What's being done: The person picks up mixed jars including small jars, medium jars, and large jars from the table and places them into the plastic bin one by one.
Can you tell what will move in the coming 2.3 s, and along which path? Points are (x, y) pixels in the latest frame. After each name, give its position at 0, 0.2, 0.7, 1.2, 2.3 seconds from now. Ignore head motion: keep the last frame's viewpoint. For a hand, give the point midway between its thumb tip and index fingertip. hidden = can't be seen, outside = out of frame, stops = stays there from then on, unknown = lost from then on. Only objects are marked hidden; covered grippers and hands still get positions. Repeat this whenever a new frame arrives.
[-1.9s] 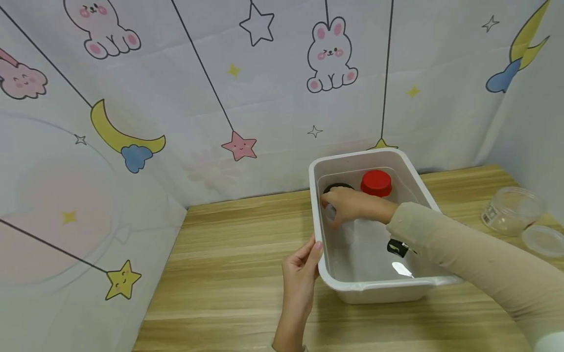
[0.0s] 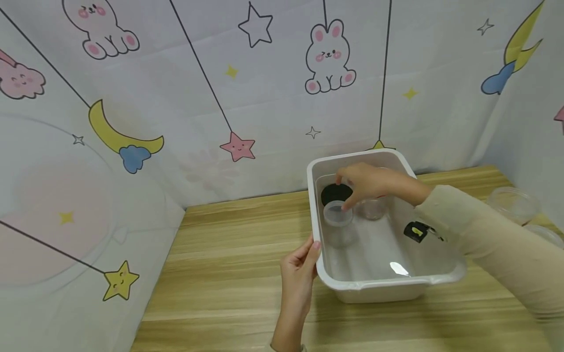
right hand: (334, 198) (338, 192) (350, 184) (363, 178) (401, 160)

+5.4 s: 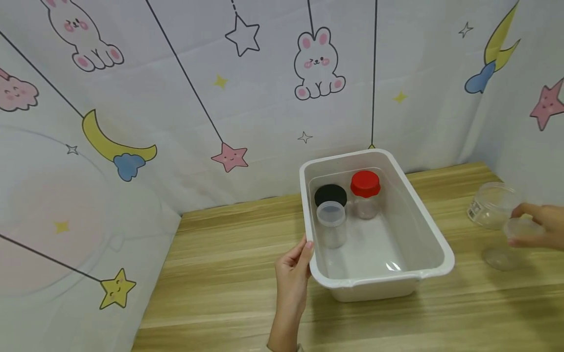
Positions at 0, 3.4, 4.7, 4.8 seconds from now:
tall narrow clear jar: hidden (494, 204) (467, 180) (465, 178)

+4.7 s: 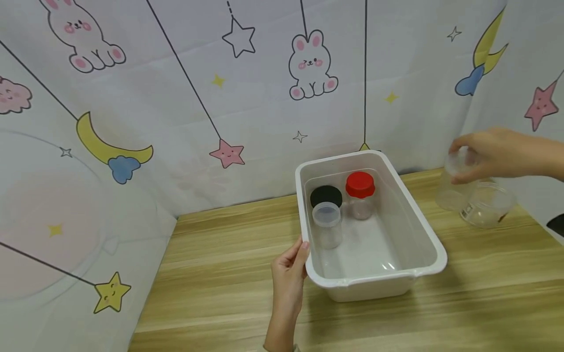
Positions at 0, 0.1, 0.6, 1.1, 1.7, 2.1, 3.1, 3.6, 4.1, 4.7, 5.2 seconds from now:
tall narrow clear jar: (458, 179) (456, 177) (444, 169) (433, 164) (407, 163) (387, 168) (359, 190) (354, 195) (353, 200) (354, 201) (352, 205)
right hand: (444, 170) (442, 168) (431, 160) (420, 157) (393, 157) (373, 161) (347, 180) (341, 188) (339, 194) (340, 196) (337, 199)

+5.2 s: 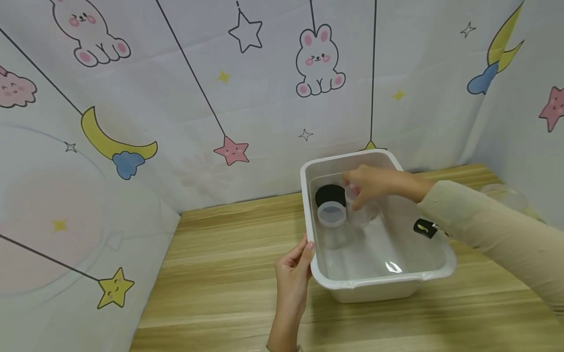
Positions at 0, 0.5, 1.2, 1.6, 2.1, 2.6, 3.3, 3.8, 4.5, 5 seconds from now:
tall narrow clear jar: (359, 205) (356, 211) (357, 216) stops
right hand: (344, 199) (343, 202) (345, 210) (344, 213) (345, 215) (345, 214) (347, 208) (349, 196) (363, 181) (380, 173)

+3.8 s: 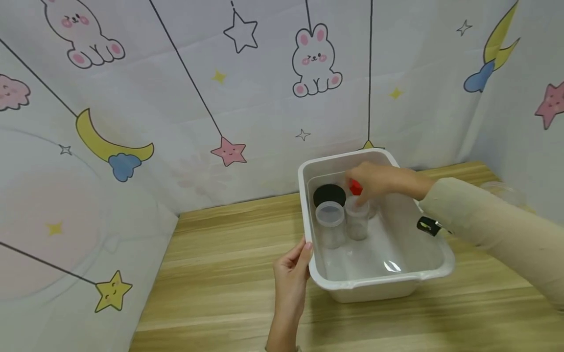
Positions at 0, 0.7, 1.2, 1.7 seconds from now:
right hand: (347, 196) (360, 180) (377, 173) (403, 170)

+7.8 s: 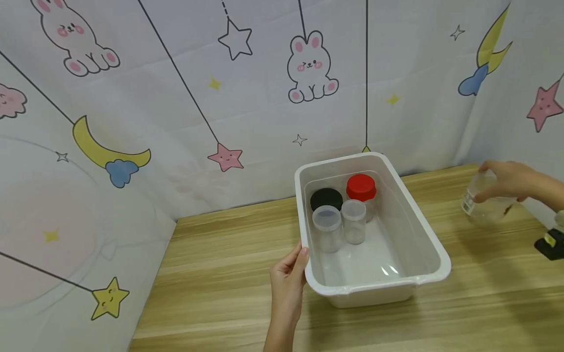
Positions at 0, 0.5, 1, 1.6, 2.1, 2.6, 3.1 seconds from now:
wide clear jar with label: hidden hidden (472, 191) (463, 187) (458, 182) (446, 177) (426, 179)

